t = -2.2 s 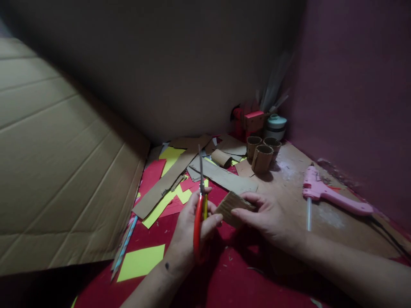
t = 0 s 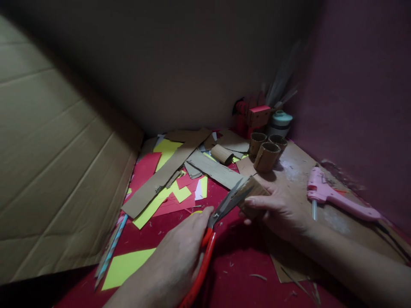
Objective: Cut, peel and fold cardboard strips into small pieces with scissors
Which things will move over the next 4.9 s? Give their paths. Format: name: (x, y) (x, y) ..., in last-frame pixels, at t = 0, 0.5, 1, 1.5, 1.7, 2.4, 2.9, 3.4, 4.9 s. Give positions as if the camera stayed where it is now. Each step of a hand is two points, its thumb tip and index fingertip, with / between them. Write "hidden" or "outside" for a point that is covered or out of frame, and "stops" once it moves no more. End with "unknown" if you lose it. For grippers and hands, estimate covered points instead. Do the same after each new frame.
scissors with red and yellow handles: (212, 222) (211, 225) (211, 224) (211, 224) (210, 224) (211, 224) (211, 226) (212, 226) (199, 207)
small folded cardboard piece: (252, 196) (253, 197) (253, 197) (251, 196) (251, 197) (251, 198) (249, 199) (250, 200) (242, 205)
left hand: (214, 243)/(226, 218) (214, 241)/(226, 224) (212, 244)/(224, 219) (210, 247)/(221, 215) (208, 240)/(221, 217) (209, 243)/(220, 215) (204, 243)/(219, 228) (205, 246)/(218, 221) (200, 220)/(206, 207)
right hand: (245, 203)/(241, 195) (247, 204)/(240, 194) (246, 204)/(239, 194) (248, 205)/(240, 195) (246, 206)/(240, 196) (244, 207)/(238, 197) (244, 207)/(239, 198) (243, 208)/(240, 202) (238, 212)/(232, 203)

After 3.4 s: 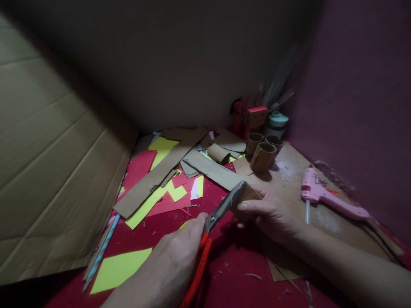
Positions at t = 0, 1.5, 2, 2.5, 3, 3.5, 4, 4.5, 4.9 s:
scissors with red and yellow handles: (208, 226) (195, 206) (197, 204) (195, 203) (190, 200) (173, 190) (170, 193) stops
small folded cardboard piece: (246, 199) (238, 204) (236, 213) (222, 228) (223, 220) (228, 209) (229, 214) (217, 208) (217, 208)
left hand: (200, 246)/(214, 221) (195, 220)/(201, 206) (211, 220)/(209, 211) (215, 229)/(209, 200) (205, 216)/(203, 195) (176, 197)/(170, 186) (223, 202)/(220, 214) (213, 200)/(214, 205) (210, 200)/(211, 201)
right hand: (239, 208)/(237, 201) (234, 212)/(228, 203) (230, 222)/(222, 216) (239, 247)/(213, 220) (226, 237)/(223, 198) (235, 201)/(230, 202) (231, 215)/(226, 194) (226, 231)/(223, 202) (227, 229)/(239, 235)

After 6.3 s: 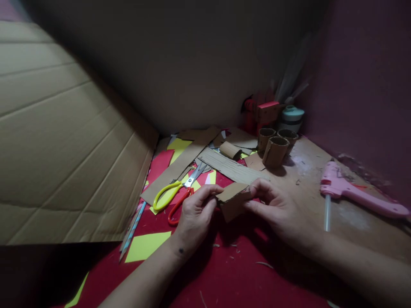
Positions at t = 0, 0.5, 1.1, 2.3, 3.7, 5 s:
small folded cardboard piece: (234, 201) (232, 207) (235, 208) (225, 203) (221, 205) hidden
long peeled cardboard strip: (232, 169) (232, 169) (232, 169) (228, 170) (230, 160) (207, 191)
left hand: (216, 198)/(223, 193) (218, 201)/(224, 200) (217, 202)/(231, 199) (210, 196)/(217, 197) (203, 181)/(201, 175) (202, 182)/(199, 198)
right hand: (243, 201)/(249, 200) (240, 207)/(245, 196) (240, 204)/(247, 203) (246, 190)/(243, 171) (269, 164)/(249, 170) (250, 202)/(236, 188)

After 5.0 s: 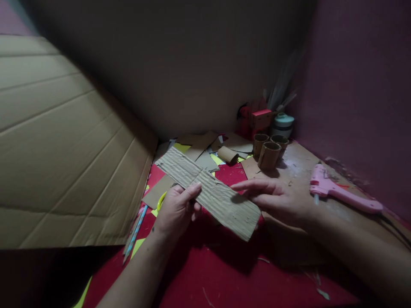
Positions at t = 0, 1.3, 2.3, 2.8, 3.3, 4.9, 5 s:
small folded cardboard piece: hidden (221, 205) (209, 183) (213, 183) (215, 188) hidden hidden
long peeled cardboard strip: (209, 192) (243, 174) (236, 179) (239, 186) (235, 200) (223, 175) (228, 189)
left hand: (204, 184)/(201, 199) (219, 212)/(214, 201) (204, 201)/(208, 202) (202, 201)/(209, 192) (211, 212)/(218, 204) unknown
right hand: (248, 201)/(235, 190) (253, 190)/(251, 176) (241, 202)/(238, 185) (249, 194)/(239, 182) (257, 211)/(234, 186) (242, 186)/(230, 202) (238, 193)/(228, 208)

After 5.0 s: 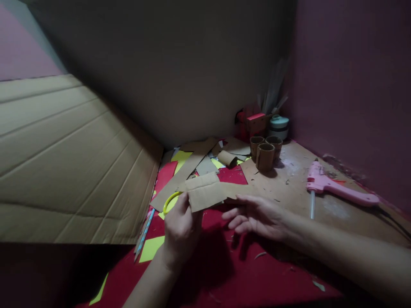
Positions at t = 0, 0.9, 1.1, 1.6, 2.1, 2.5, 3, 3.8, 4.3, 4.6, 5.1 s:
small folded cardboard piece: hidden (225, 206) (223, 211) (222, 206) (228, 215) (234, 218) (237, 223) (230, 225) (229, 222) (230, 223) (232, 222)
long peeled cardboard strip: (225, 189) (212, 191) (213, 193) (203, 203) (208, 202) (207, 201) (208, 201) (209, 197) stops
right hand: (235, 193)/(226, 207) (251, 204)/(235, 191) (246, 209)/(236, 199) (241, 210)/(227, 198) (249, 215)/(242, 223) (247, 206)/(244, 218) (252, 208)/(245, 217) (249, 204)/(236, 203) (245, 228)/(234, 215) (252, 228)/(237, 216) (256, 225)/(250, 219)

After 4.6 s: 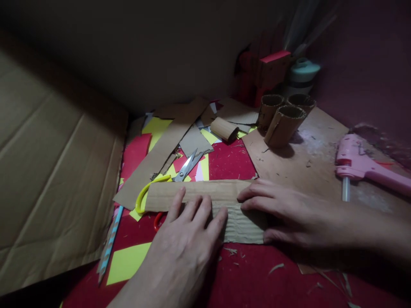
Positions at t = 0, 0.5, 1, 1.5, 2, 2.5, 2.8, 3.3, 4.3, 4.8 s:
small folded cardboard piece: (232, 227) (236, 224) (239, 225) (240, 225) (237, 225) (231, 224) (225, 223) (224, 225) (232, 223) hidden
left hand: (214, 234)/(226, 212) (216, 236)/(234, 213) (220, 238)/(235, 216) (220, 234)/(236, 214) (225, 236)/(237, 214) (216, 237)/(223, 207) (212, 256)/(203, 185) (213, 248)/(206, 178) (221, 239)/(218, 180) (165, 260)/(174, 226)
right hand: (265, 235)/(244, 220) (269, 229)/(263, 222) (269, 228)/(264, 221) (274, 224)/(263, 223) (251, 234)/(254, 225) (247, 232)/(252, 229) (250, 235)/(254, 234) (251, 237)/(258, 238) (250, 236)/(250, 238) unknown

